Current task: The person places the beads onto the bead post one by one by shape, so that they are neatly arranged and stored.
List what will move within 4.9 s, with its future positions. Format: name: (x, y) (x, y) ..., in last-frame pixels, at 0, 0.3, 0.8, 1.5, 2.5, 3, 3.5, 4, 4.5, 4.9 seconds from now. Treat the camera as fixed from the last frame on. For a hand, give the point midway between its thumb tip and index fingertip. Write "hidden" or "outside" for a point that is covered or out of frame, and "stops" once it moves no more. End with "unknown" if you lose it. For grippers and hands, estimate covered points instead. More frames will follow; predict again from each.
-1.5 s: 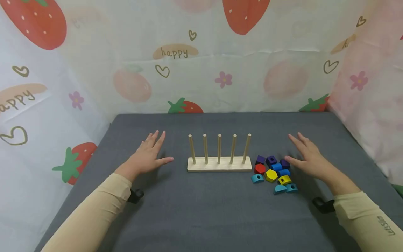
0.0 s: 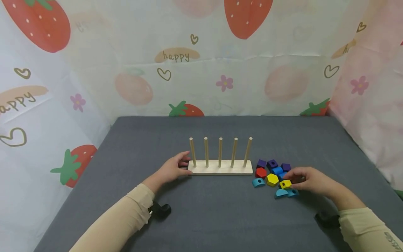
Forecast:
yellow hexagonal bead: (285, 184) (285, 184) (286, 171) (269, 144) (225, 125) (203, 130) (190, 132) (190, 134) (191, 142) (192, 144)
right hand: (278, 178) (276, 182) (277, 169) (262, 144) (221, 126) (200, 131) (189, 133) (189, 135) (190, 139) (195, 139)

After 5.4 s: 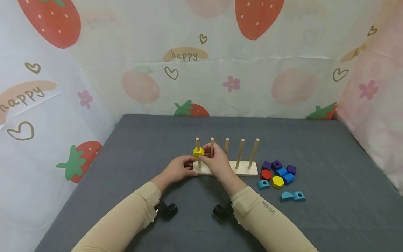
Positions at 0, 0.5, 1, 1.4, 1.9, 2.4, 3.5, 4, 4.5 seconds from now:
yellow hexagonal bead: (198, 153) (199, 159) (199, 164) stops
right hand: (199, 150) (200, 157) (200, 159) (200, 152) (198, 137) (215, 124) (265, 159) (269, 174) (269, 179)

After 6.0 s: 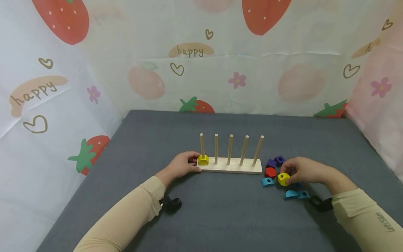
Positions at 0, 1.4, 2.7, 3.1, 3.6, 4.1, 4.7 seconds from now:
yellow hexagonal bead: (283, 179) (257, 124) (203, 130) (201, 132) (202, 135) (202, 142) (203, 151)
right hand: (276, 176) (251, 126) (202, 131) (199, 132) (201, 133) (203, 137) (204, 148)

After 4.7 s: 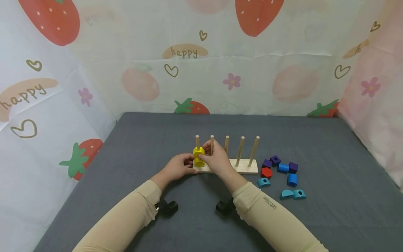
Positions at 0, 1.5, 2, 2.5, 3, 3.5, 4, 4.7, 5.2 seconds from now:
right hand: (199, 150) (201, 135) (203, 127) (233, 129) (258, 138) (260, 153) (260, 161) (259, 167) (256, 170)

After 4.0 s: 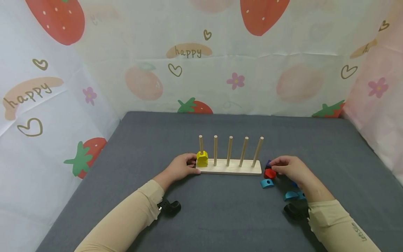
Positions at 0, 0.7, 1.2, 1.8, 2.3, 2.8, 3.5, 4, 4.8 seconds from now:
red hexagonal bead: (270, 174) (269, 174) (268, 174) (268, 176) (270, 168) (266, 162) (236, 143) (209, 129) (200, 132)
right hand: (263, 162) (262, 168) (259, 171) (260, 171) (264, 166) (258, 160) (231, 143) (208, 132) (198, 133)

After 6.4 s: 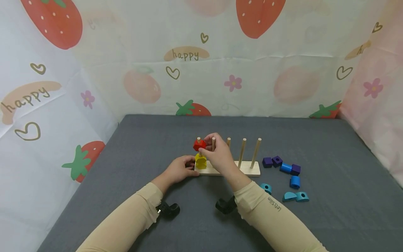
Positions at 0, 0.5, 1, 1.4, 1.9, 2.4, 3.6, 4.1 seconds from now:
right hand: (200, 143) (200, 149) (200, 147) (200, 142) (201, 133) (214, 133) (254, 170) (256, 181)

